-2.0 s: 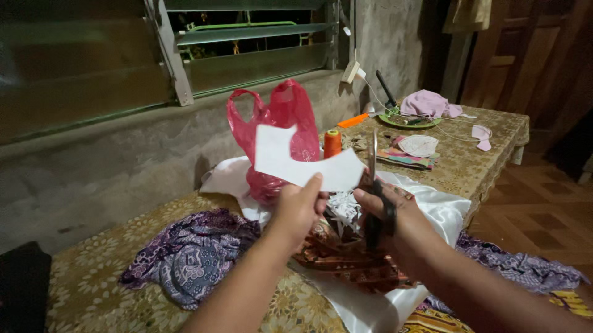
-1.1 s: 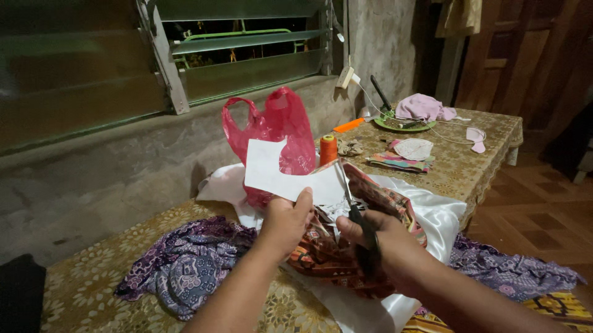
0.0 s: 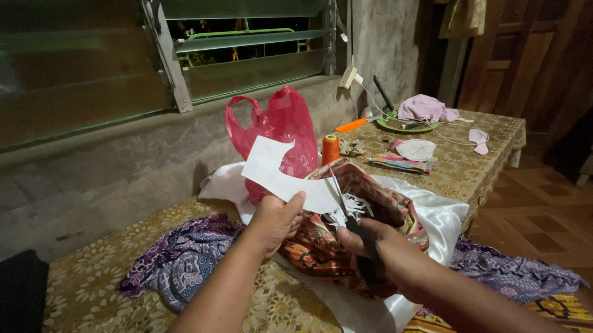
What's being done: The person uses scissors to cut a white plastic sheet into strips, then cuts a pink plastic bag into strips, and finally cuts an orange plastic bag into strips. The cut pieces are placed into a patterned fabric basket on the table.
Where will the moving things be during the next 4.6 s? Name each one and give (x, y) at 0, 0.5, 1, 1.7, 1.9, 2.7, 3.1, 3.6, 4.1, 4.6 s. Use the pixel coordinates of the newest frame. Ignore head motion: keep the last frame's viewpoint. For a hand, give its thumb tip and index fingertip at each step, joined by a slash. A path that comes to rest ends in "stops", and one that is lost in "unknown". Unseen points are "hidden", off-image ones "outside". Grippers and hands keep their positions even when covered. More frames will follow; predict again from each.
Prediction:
white plastic sheet: (287, 185) (284, 184) (285, 184) (277, 180) (285, 185) (288, 190) (285, 192) (304, 202) (297, 192) (298, 197)
black-handled scissors: (353, 225) (353, 227) (351, 222) (348, 230) (349, 226) (353, 219) (348, 221) (373, 175) (368, 214) (356, 214)
left hand: (304, 193)/(307, 203) (301, 191)/(301, 202) (303, 193)/(302, 205) (296, 189)/(301, 203) (306, 192)/(307, 208) (315, 190)/(317, 206) (313, 189)/(319, 211) (337, 203)/(340, 209) (307, 193)/(307, 192) (313, 195)/(319, 199)
right hand: (340, 229)/(342, 239) (339, 229)/(345, 244) (336, 230)/(345, 242) (336, 236)/(343, 249) (336, 233)/(343, 247) (333, 227)/(344, 240) (335, 227)/(338, 239) (349, 196)/(362, 179) (348, 212)/(355, 225) (338, 223)/(348, 238)

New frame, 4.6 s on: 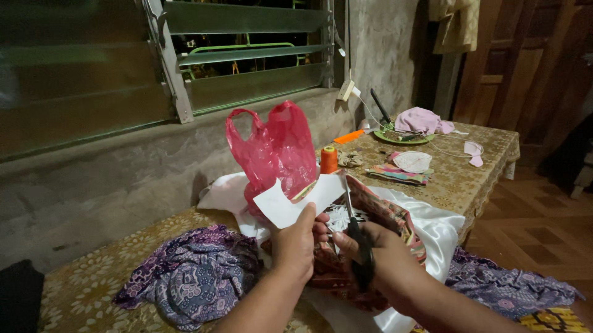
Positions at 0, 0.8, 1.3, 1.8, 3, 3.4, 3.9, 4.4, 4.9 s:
white plastic sheet: (296, 208) (292, 204) (292, 207) (296, 205) (287, 201) (287, 201) (286, 200) (282, 199) (280, 198)
black-handled scissors: (354, 225) (357, 228) (353, 230) (356, 226) (350, 237) (348, 235) (346, 239) (345, 240) (350, 237)
left hand: (311, 205)/(318, 209) (305, 203)/(309, 210) (308, 204)/(312, 208) (309, 205)/(309, 210) (299, 205)/(294, 205) (299, 206)/(293, 204) (297, 204)/(292, 204) (296, 202)/(291, 199) (295, 196)/(293, 199)
right hand: (336, 234)/(346, 249) (340, 233)/(349, 253) (334, 241)/(350, 252) (338, 239)/(350, 247) (332, 256)/(344, 257) (331, 252)/(342, 252) (329, 256)/(340, 255) (328, 256)/(339, 257) (334, 245)/(340, 253)

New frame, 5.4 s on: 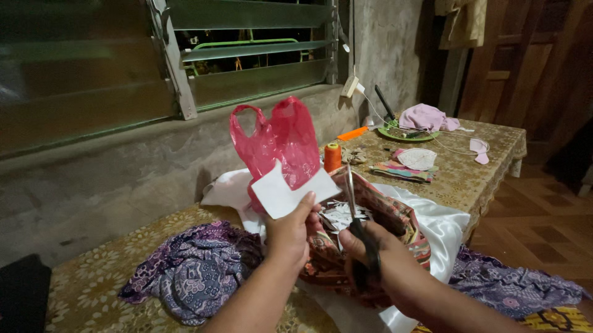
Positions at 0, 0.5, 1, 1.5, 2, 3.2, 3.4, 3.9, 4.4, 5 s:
white plastic sheet: (290, 197) (304, 196) (317, 194) (315, 196) (315, 196) (314, 197) (313, 196) (312, 199) (306, 197) (305, 196)
left hand: (311, 195)/(307, 195) (324, 202)/(328, 208) (312, 200)/(314, 204) (316, 203)/(316, 202) (316, 205)/(315, 204) (318, 206)/(315, 205) (319, 204)/(317, 205) (317, 210)/(314, 206) (312, 207)/(309, 205) (312, 207)/(312, 207)

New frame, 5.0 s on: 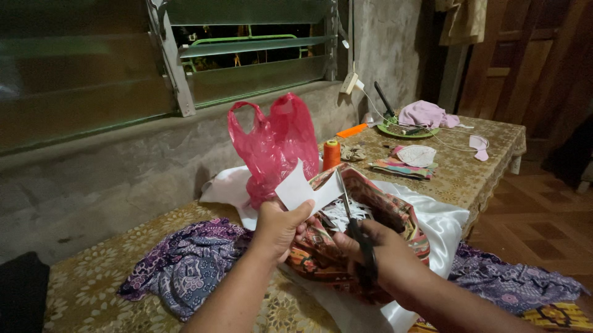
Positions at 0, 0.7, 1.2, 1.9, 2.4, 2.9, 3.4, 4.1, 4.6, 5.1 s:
right hand: (335, 235)/(344, 246) (334, 234)/(344, 245) (335, 233)/(342, 245) (335, 231)/(345, 248) (334, 235)/(344, 246) (335, 236)/(339, 246) (331, 240)/(345, 242) (331, 245)/(344, 245) stops

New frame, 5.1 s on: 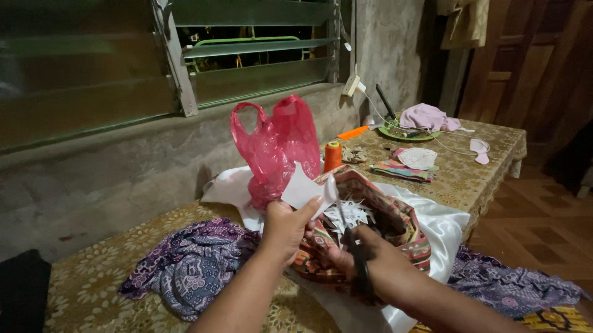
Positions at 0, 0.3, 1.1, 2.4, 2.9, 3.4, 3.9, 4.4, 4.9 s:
white plastic sheet: (303, 191) (309, 193) (305, 206) (310, 204) (312, 205) (312, 202) (314, 201) (315, 201) (320, 203)
left hand: (318, 200)/(319, 202) (324, 204)/(323, 203) (319, 219)/(317, 215) (323, 213)/(318, 206) (328, 213)/(323, 209) (328, 215)/(325, 211) (324, 213)/(321, 210) (320, 211)/(321, 211) (324, 213)/(320, 223)
right hand: (331, 250)/(344, 250) (329, 249)/(340, 248) (337, 259)/(344, 253) (340, 263)/(345, 247) (341, 265)/(342, 250) (339, 263)/(348, 253) (342, 258)/(348, 252) (342, 265)/(346, 255) (340, 266)/(351, 259)

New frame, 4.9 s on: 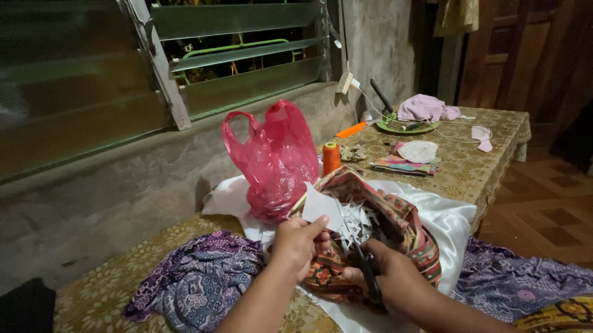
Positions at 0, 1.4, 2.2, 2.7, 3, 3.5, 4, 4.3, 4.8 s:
white plastic sheet: (320, 207) (310, 201) (299, 204) (306, 206) (305, 206) (312, 203) stops
left hand: (324, 217)/(321, 228) (315, 212)/(315, 209) (311, 211)/(308, 209) (317, 213)/(317, 215) (320, 215)/(319, 220) (317, 211)/(318, 221) (321, 214)/(318, 219) (318, 212)/(313, 218) (319, 211)/(314, 217)
right hand: (344, 272)/(356, 263) (341, 267)/(350, 260) (334, 266)/(350, 257) (337, 267)/(353, 258) (334, 269)/(348, 258) (336, 265)/(353, 256) (339, 266)/(352, 251) (337, 268)/(354, 255) (337, 268)/(355, 245)

